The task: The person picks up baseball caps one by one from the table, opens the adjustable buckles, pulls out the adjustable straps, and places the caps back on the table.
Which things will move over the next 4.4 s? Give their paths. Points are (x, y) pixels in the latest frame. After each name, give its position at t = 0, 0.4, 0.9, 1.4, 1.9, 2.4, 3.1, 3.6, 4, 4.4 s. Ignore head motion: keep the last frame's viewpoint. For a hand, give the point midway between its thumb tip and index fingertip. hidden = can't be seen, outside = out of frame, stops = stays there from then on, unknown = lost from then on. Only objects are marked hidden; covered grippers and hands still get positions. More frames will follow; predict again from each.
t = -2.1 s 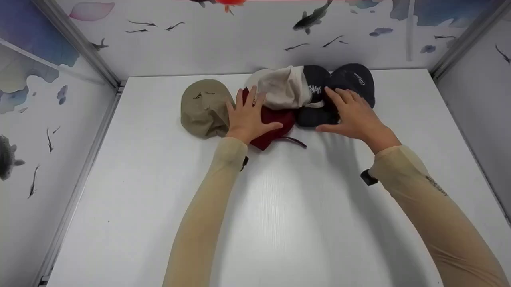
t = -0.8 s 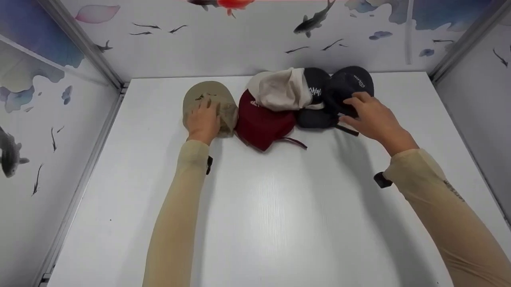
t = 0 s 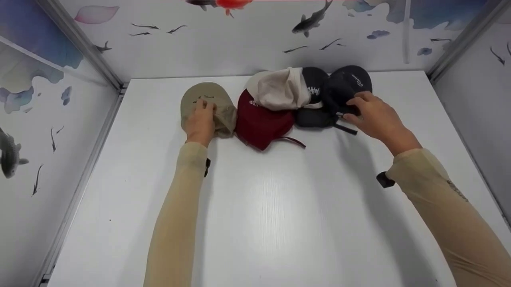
khaki baseball cap: (208, 110) (208, 113) (208, 117) (209, 119) (214, 121) (224, 119) (242, 122) (254, 129) (261, 132) (269, 132)
left hand: (218, 113) (215, 116) (210, 109) (208, 101) (207, 95) (220, 90) (241, 93) (258, 99) (267, 102) (274, 104)
right hand: (350, 112) (350, 114) (349, 116) (348, 117) (346, 118) (341, 119) (293, 129) (288, 140) (301, 143) (309, 141)

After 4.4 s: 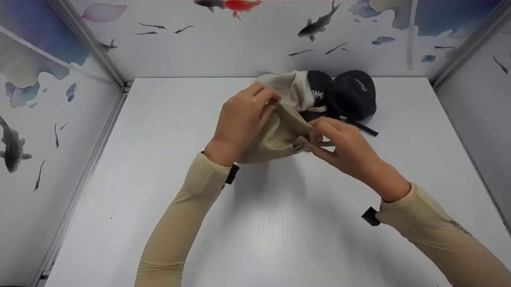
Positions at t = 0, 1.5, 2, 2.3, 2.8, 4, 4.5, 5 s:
khaki baseball cap: (275, 133) (292, 138) (291, 139) (290, 140) (285, 140) (282, 140) stops
left hand: (281, 106) (294, 149) (293, 147) (290, 146) (298, 157) (296, 156) (294, 157) (291, 158)
right hand: (315, 144) (320, 147) (315, 155) (314, 155) (309, 155) (305, 153) (304, 157) (303, 157)

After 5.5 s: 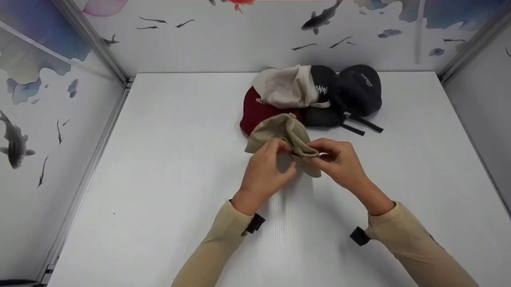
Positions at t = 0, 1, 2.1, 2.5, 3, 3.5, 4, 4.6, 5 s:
left hand: (294, 157) (293, 155) (290, 147) (291, 150) (289, 154) (284, 154) (283, 153) (294, 158) (295, 157)

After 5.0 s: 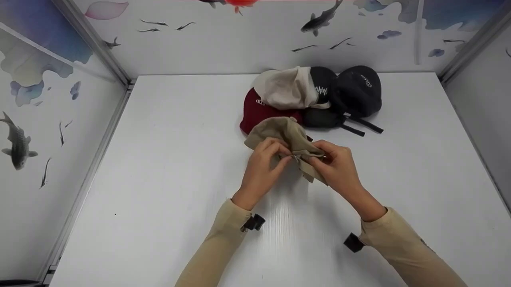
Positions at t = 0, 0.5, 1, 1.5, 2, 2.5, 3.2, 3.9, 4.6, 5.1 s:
khaki baseball cap: (287, 143) (287, 144) (286, 144) (286, 144) (285, 145) (286, 145) (285, 147) (284, 149) (286, 154) (287, 160)
left hand: (295, 157) (293, 156) (288, 154) (282, 152) (275, 149) (280, 150) (293, 158) (282, 155) (279, 150) (287, 140)
right hand: (308, 154) (308, 154) (308, 154) (308, 155) (313, 155) (314, 154) (313, 155) (311, 156) (310, 160) (309, 165)

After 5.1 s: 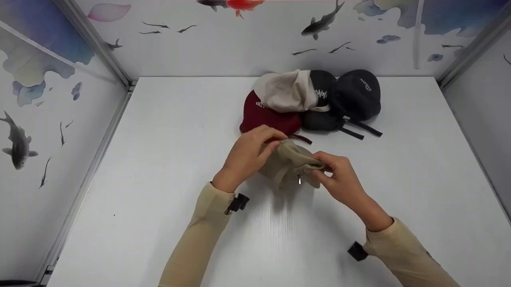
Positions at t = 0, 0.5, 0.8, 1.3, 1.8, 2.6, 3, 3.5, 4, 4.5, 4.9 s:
khaki baseball cap: (286, 163) (277, 168) (269, 168) (247, 160) (228, 144) (204, 117) (198, 110) (189, 108) (189, 109) (188, 102) (187, 104)
left hand: (287, 142) (282, 152) (272, 148) (245, 139) (224, 124) (201, 98) (201, 93) (201, 98) (199, 98) (206, 104) (210, 108)
right hand: (308, 168) (310, 166) (311, 161) (315, 161) (313, 156) (328, 127) (340, 112) (351, 104) (356, 102) (362, 101) (363, 98)

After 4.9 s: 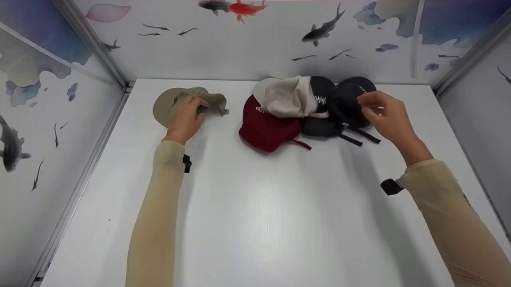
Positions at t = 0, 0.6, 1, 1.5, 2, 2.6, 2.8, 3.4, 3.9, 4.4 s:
dark navy baseball cap: (354, 102) (354, 102) (354, 102) (354, 102) (354, 103) (359, 106) (359, 109) (359, 120) (351, 133) (336, 143)
left hand: (210, 112) (222, 119) (234, 128) (243, 134) (242, 139) (247, 141) (249, 142) (260, 143) (270, 142) (276, 140)
right hand: (364, 106) (364, 104) (362, 104) (358, 103) (357, 102) (373, 89) (377, 89) (383, 94) (370, 104) (356, 113)

